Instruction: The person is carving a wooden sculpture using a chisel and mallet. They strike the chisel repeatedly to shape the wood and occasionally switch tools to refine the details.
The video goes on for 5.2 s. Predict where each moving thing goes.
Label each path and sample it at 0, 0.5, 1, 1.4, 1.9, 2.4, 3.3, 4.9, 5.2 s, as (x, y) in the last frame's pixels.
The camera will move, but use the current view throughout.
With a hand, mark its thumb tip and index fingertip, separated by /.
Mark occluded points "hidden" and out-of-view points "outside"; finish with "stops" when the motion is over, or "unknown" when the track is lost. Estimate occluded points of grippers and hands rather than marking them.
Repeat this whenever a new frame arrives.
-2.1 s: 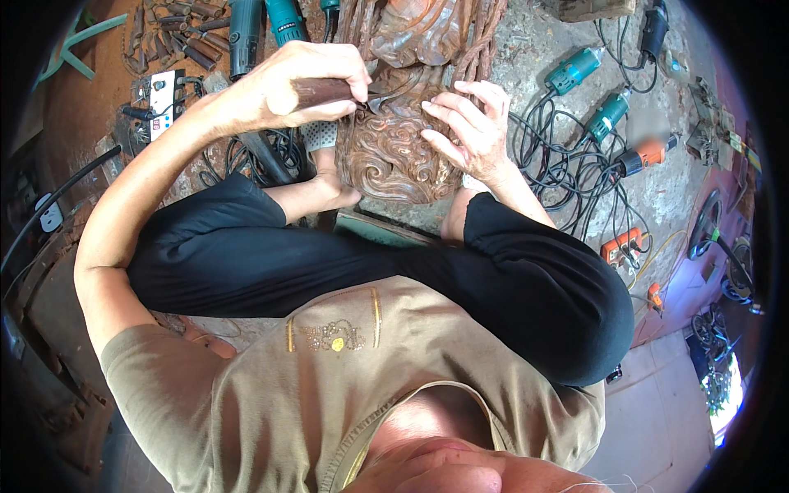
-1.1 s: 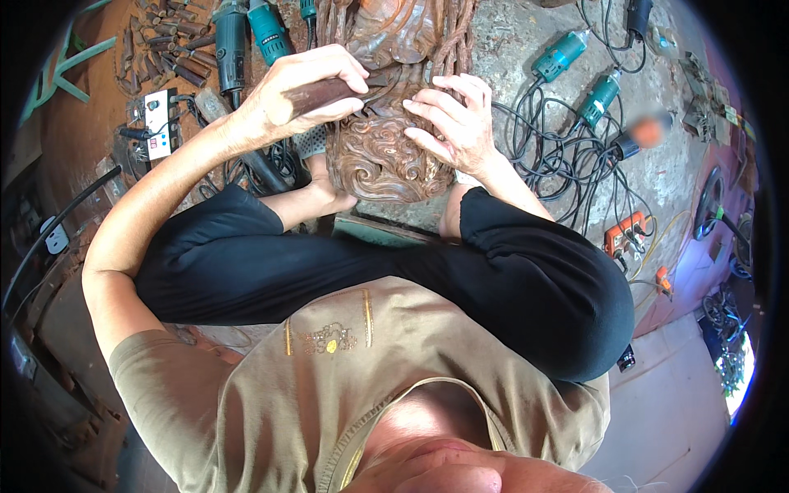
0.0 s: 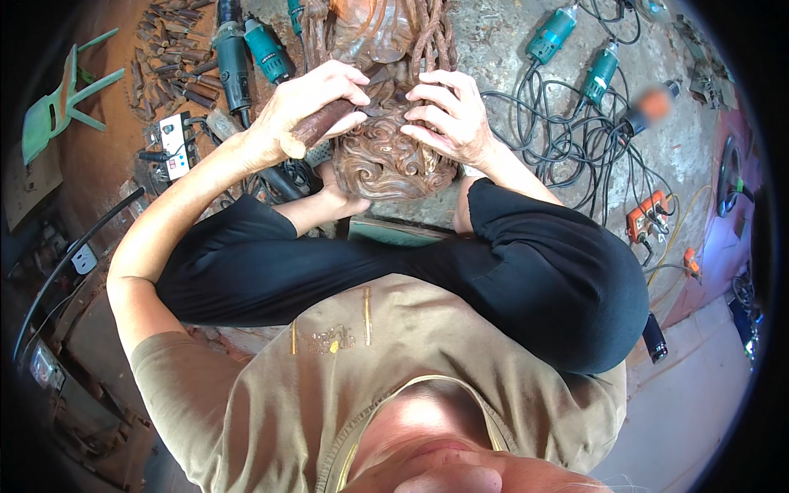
left hand: (355, 119)/(360, 98) (347, 122)/(358, 113) (352, 127)/(361, 112) (348, 120)/(357, 108) (344, 116)/(343, 95) (350, 113)/(349, 93) (351, 121)/(359, 109) (352, 116)/(361, 103) (354, 123)/(366, 109)

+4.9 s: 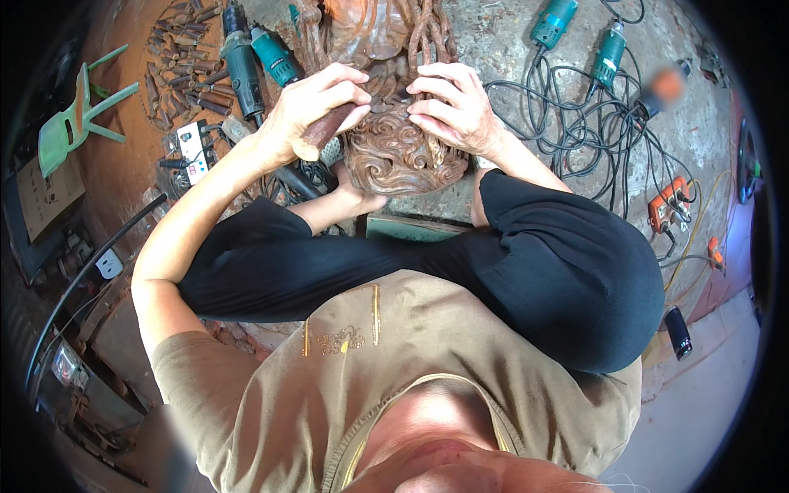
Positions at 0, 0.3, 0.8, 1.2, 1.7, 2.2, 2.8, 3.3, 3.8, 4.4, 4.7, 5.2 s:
wooden-handled chisel: (334, 120) (343, 127) (339, 126) (340, 127) (345, 134) (338, 125) (343, 138) (332, 122) (322, 118) (350, 120) (337, 96) (349, 90)
left hand: (358, 113)/(365, 99) (361, 120)/(370, 105) (361, 117)/(366, 106) (363, 118)/(367, 107) (357, 122)/(368, 110) (359, 115)/(363, 104) (354, 130)/(370, 115) (350, 124)/(355, 112) (348, 119)/(345, 105) (375, 121)/(378, 105) (372, 98)/(371, 83) (372, 99)/(374, 85)

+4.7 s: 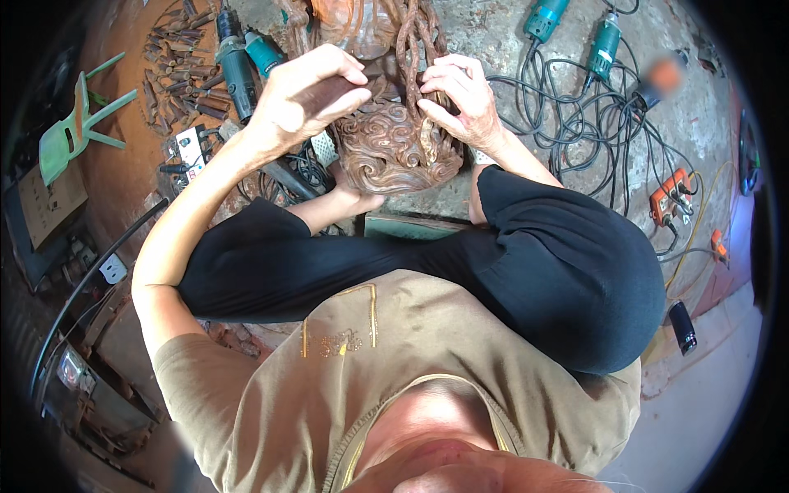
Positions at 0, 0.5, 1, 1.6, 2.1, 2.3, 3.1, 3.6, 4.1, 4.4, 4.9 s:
wooden-handled chisel: (325, 95) (337, 89) (337, 82) (326, 100) (308, 91) (313, 83) (343, 138) (343, 119) (333, 104) (343, 100) (356, 89)
left hand: (360, 95)/(358, 80) (360, 96)/(361, 82) (361, 94)/(362, 83) (353, 104)/(354, 95) (341, 102)/(335, 94) (350, 94)/(344, 84) (371, 142)/(365, 120) (377, 113)/(368, 104) (374, 95)/(363, 92) (388, 93)/(371, 91) (399, 85)/(380, 90)

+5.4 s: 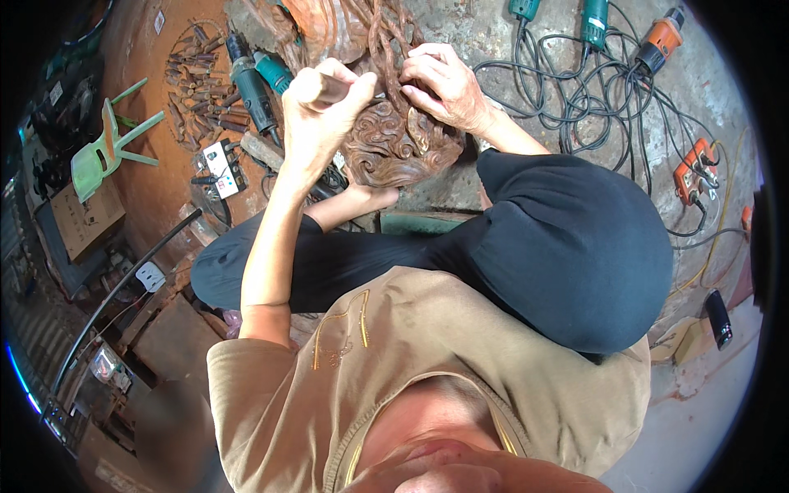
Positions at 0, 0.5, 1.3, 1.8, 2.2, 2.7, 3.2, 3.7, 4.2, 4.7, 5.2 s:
wooden-handled chisel: (335, 90) (332, 86) (314, 102) (312, 103) (314, 113) (315, 113) (313, 110) (312, 110) (313, 110) (304, 113) (308, 116)
left hand: (371, 80)/(358, 91) (366, 75)/(354, 87) (325, 77)/(325, 86) (320, 78)/(323, 85) (335, 95)/(334, 97) (331, 91)/(331, 97) (329, 90)/(331, 94) (325, 89)/(329, 95) (330, 90)/(333, 96) (317, 94)/(321, 99) (326, 101)/(329, 100)

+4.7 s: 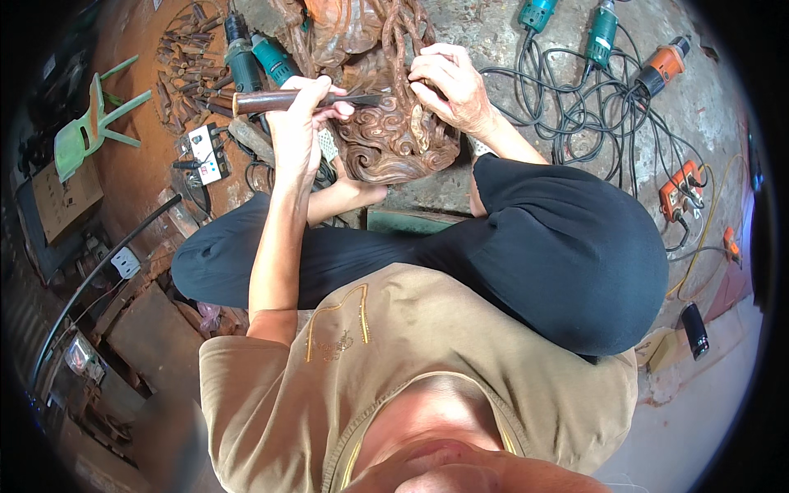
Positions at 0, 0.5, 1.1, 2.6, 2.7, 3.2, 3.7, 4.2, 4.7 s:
wooden-handled chisel: (304, 100) (308, 104) (318, 104) (297, 116) (294, 117) (308, 111) (302, 110) (301, 112) (278, 118)
left hand: (321, 82)/(324, 88) (329, 90)/(332, 89) (345, 94)/(345, 94) (348, 104)/(338, 98) (342, 99)/(334, 96) (356, 96)/(337, 89) (351, 98)/(330, 94) (353, 100)/(335, 95) (330, 101)/(311, 98)

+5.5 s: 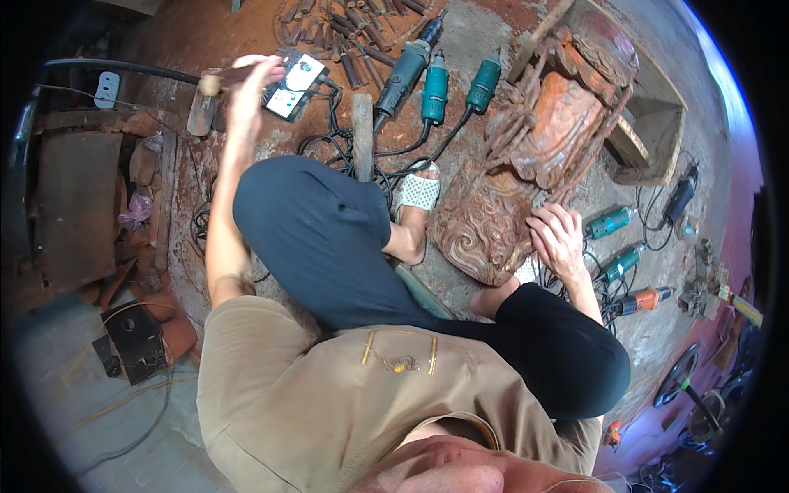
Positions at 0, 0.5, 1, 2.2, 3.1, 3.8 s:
wooden-handled chisel: (244, 74) (338, 80) (340, 69) (340, 69) hidden hidden
carved wooden sculpture: (542, 154) (548, 147) (552, 147) stops
left hand: (273, 60)/(269, 59) (340, 77)/(345, 72) (337, 74)/(341, 68) (337, 32)/(335, 31) (394, 26)/(383, 24) (393, 31)/(385, 27)
right hand: (533, 232)/(531, 218) (552, 231)/(549, 220) (550, 234)/(547, 223) (557, 236)/(546, 223) (554, 243)/(545, 227) (551, 242)/(544, 227)

